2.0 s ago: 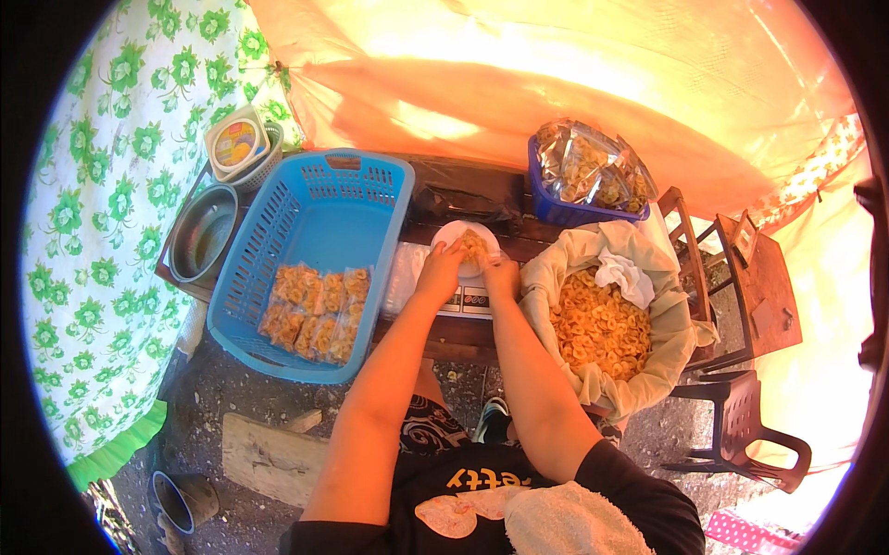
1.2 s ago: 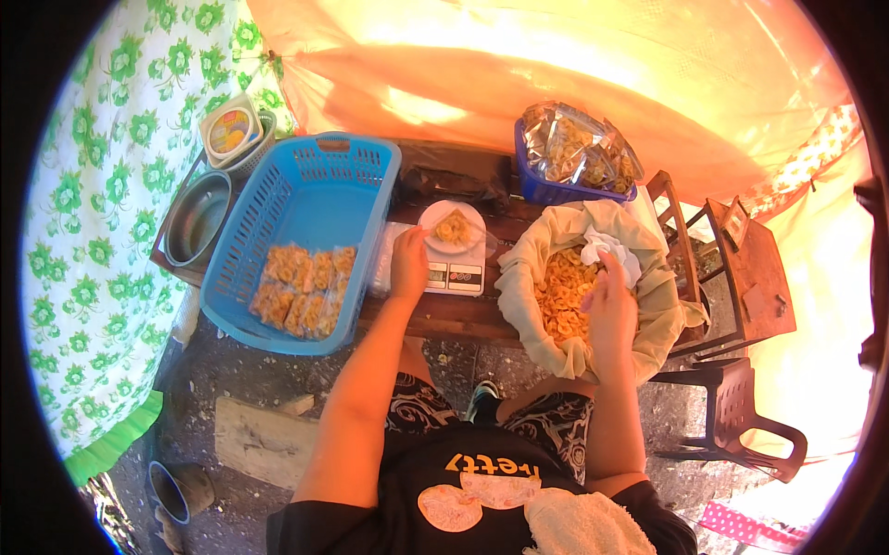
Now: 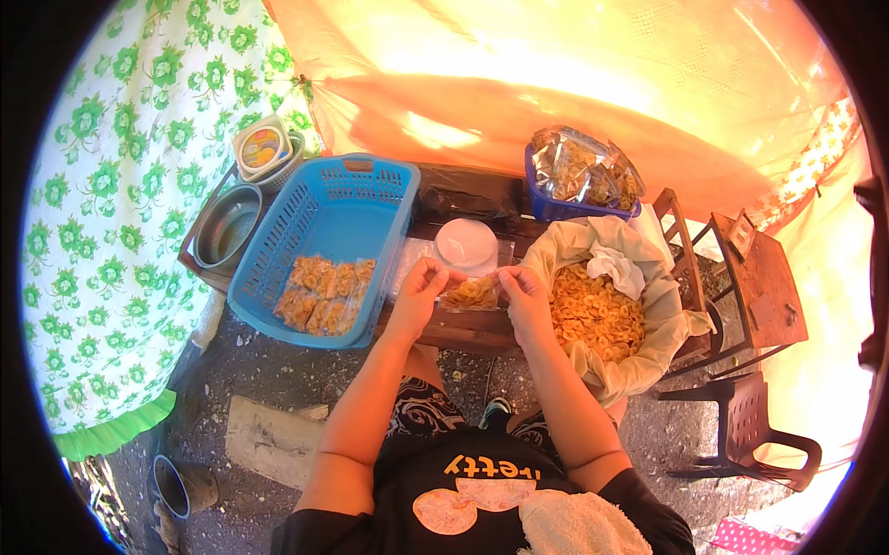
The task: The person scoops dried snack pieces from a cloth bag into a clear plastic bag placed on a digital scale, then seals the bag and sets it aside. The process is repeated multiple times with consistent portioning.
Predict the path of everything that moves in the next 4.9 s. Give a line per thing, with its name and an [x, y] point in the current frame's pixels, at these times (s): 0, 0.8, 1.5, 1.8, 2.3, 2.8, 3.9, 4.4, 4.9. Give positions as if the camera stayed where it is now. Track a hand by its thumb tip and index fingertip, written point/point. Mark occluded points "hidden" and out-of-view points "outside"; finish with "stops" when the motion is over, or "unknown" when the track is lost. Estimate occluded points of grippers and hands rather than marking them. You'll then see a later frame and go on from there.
small clear plastic snack bag: [471, 287] [464, 290] [464, 248] [461, 247] [461, 247] [461, 247] [444, 305] [456, 318] [475, 322]
left hand: [446, 270]/[447, 273] [451, 274]/[451, 277] [444, 258]/[443, 248] [437, 272]/[436, 250] [441, 267]/[442, 247] [443, 267]/[445, 250] [426, 283]/[436, 288] [437, 323]/[436, 303] [458, 336]/[464, 317]
right hand: [501, 272]/[496, 272] [495, 231]/[497, 233] [484, 251]/[483, 250] [522, 243]/[521, 240] [565, 284]/[567, 271] [504, 309]/[503, 288] [463, 297]/[461, 294] [472, 317]/[480, 307] [490, 327]/[496, 309]

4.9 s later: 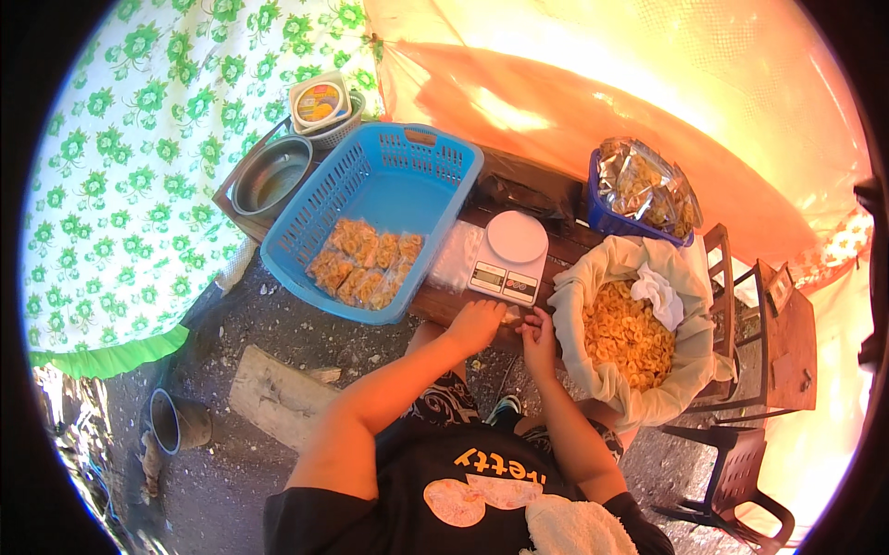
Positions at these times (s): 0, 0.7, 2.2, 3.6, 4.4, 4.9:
small clear plastic snack bag: [510, 318] [326, 257] hidden hidden hidden hidden
small clear plastic snack bag: hidden hidden [443, 284] [568, 332] [632, 318] [639, 326]
left hand: [490, 328]/[500, 311] [328, 250]/[321, 240] [439, 322]/[444, 310] [560, 323]/[554, 324] [622, 314]/[629, 312] [633, 322]/[639, 314]
right hand: [523, 326]/[533, 309] [525, 333]/[531, 317] [529, 372]/[526, 361] [571, 324]/[572, 323] [609, 376]/[642, 352] [650, 343]/[654, 331]

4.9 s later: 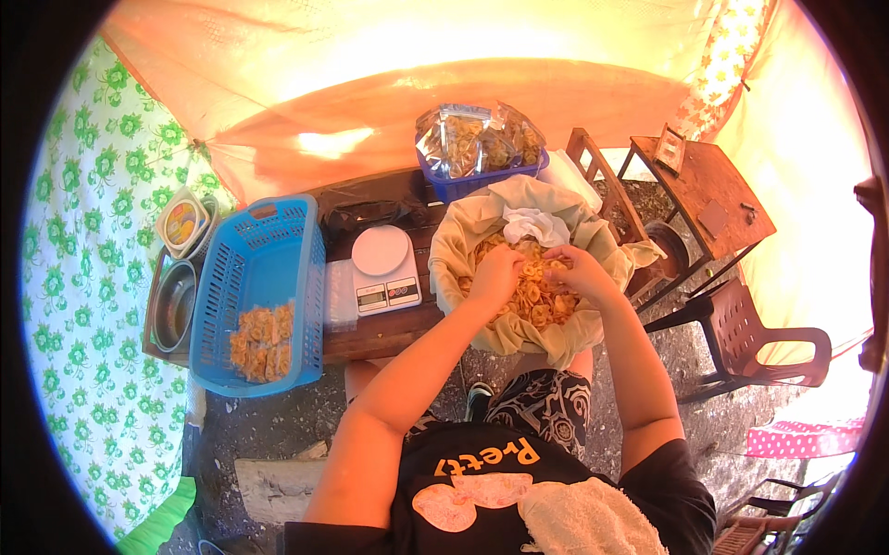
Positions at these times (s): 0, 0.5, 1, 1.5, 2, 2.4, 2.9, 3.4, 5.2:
small clear plastic snack bag: [522, 266] [527, 268] [536, 267] [539, 251] [464, 216] [394, 244] [385, 255] [385, 255] [447, 263]
handful of dried yellow chips: [554, 265] [533, 254] [538, 256] hidden hidden hidden hidden hidden hidden
few dried yellow chips: hidden hidden hidden hidden hidden hidden [563, 282] [545, 299] [453, 213]
left hand: [519, 265]/[522, 255] [533, 268]/[531, 251] [537, 271]/[536, 249] [533, 255]/[535, 234] [451, 204]/[468, 187] [392, 242]/[402, 227] [346, 202]/[343, 193] [367, 241]/[383, 230] [445, 241]/[467, 224]
right hand: [546, 274]/[546, 261] [540, 245]/[535, 240] [545, 262]/[538, 247] [548, 248]/[545, 229] [535, 298]/[538, 275] [534, 299]/[541, 279] [561, 286]/[563, 279] [548, 309]/[548, 296] [467, 211]/[463, 201]

